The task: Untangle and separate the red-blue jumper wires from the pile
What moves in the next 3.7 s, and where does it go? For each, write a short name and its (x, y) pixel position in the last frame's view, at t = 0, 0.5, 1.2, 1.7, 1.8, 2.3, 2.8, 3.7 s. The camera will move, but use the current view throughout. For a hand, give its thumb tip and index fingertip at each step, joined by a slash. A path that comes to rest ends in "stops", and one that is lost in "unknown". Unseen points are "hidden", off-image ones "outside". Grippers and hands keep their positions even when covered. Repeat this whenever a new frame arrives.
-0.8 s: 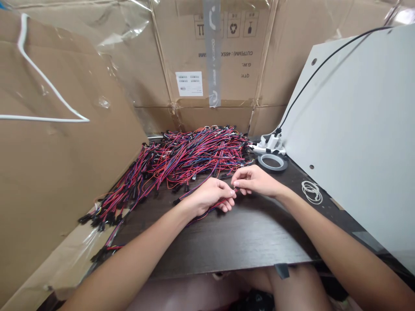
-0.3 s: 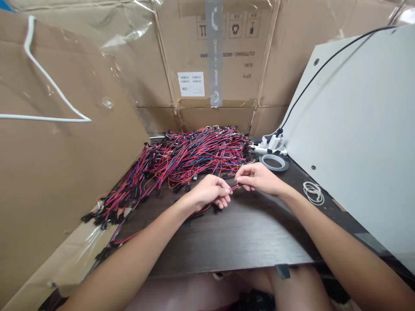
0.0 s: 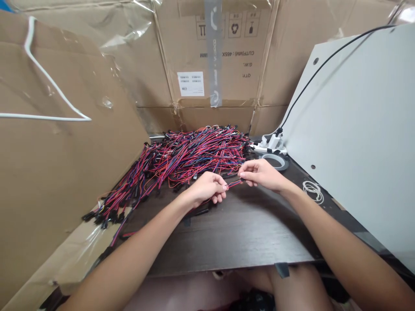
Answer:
red-blue jumper wire strand: (232, 184) (233, 189) (233, 190) (233, 194) (234, 193) stops
left hand: (228, 189)/(227, 190) (231, 192)/(230, 193) (231, 190)/(232, 194) (228, 199)/(229, 202) (226, 200)/(228, 202) (234, 198)/(235, 196) (234, 194)/(234, 200) (235, 192)/(231, 196)
right hand: (238, 176)/(240, 178) (236, 187)/(238, 190) (235, 189)/(236, 192) (237, 192)/(239, 194) stops

